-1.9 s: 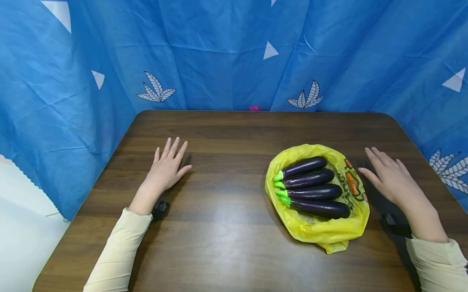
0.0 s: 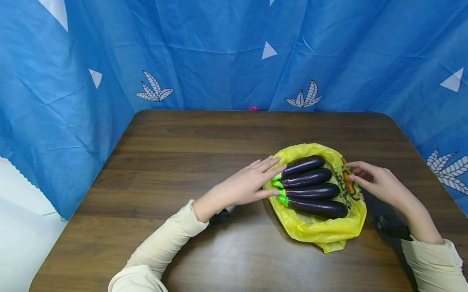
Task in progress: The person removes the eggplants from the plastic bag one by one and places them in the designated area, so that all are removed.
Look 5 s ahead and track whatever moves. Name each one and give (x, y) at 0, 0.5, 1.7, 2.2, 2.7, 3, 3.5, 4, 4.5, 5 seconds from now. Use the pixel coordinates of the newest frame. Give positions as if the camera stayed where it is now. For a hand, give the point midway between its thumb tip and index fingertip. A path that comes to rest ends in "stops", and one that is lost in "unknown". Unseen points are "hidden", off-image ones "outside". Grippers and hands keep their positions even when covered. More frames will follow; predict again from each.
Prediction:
purple eggplant: (315, 208) (315, 208) (315, 208) (317, 207) (318, 208) (318, 207) (317, 204) (312, 197) (299, 169) (274, 158)
left hand: (283, 181) (294, 193) (294, 206) (296, 207) (296, 206) (298, 207) (299, 200) (294, 189) (275, 162) (251, 152)

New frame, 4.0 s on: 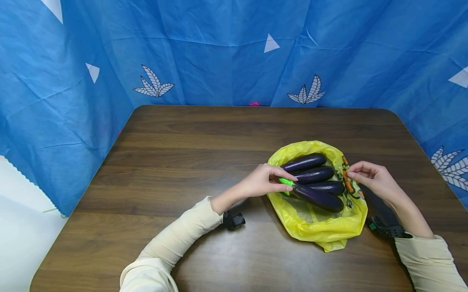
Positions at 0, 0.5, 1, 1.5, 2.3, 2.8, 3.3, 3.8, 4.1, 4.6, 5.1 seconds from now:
purple eggplant: (314, 195) (301, 167) (276, 156) (248, 147) (231, 145) stops
left hand: (295, 187) (276, 160) (252, 150) (225, 143) (210, 142) (210, 142) (211, 146) (211, 148) (211, 147) (210, 146) (210, 132)

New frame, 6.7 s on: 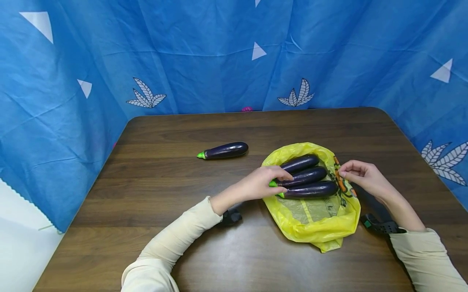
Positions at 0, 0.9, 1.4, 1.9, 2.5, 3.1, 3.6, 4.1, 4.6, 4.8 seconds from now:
purple eggplant: (307, 191) (308, 192) (308, 192) (309, 192) (306, 188) (298, 181) (284, 172) (260, 166) (236, 161) (229, 160)
left hand: (291, 187) (294, 197) (294, 198) (294, 195) (292, 185) (283, 175) (266, 167) (242, 163) (218, 159) (212, 159)

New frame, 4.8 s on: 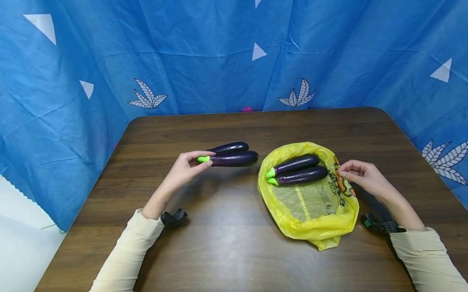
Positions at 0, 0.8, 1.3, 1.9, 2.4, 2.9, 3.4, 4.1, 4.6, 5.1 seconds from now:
left hand: (212, 159) (208, 164) (207, 166) (207, 167) (207, 167) (199, 158) (242, 152) (292, 171) (292, 179) (292, 184)

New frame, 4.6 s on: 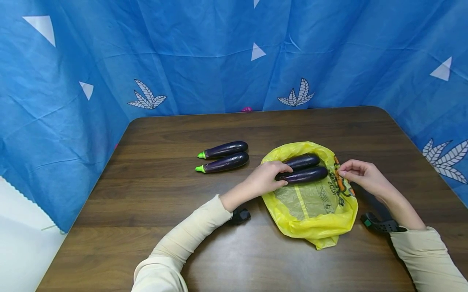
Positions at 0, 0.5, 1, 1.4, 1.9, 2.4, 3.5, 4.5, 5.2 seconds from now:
purple eggplant: (301, 176) (303, 179) (303, 179) (304, 179) (300, 176) (287, 173) (247, 156) (228, 164) (224, 172)
left hand: (291, 179) (291, 184) (292, 183) (292, 179) (289, 173) (275, 165) (231, 152) (212, 163) (208, 172)

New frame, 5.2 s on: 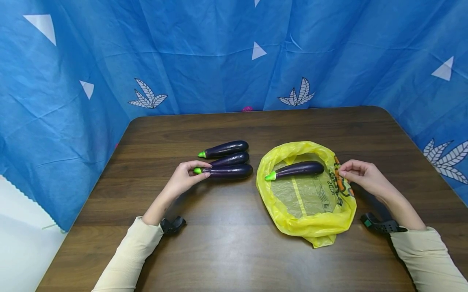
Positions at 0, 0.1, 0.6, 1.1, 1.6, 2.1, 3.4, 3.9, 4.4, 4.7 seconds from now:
left hand: (208, 172) (208, 172) (207, 177) (204, 175) (200, 168) (224, 158) (284, 173) stops

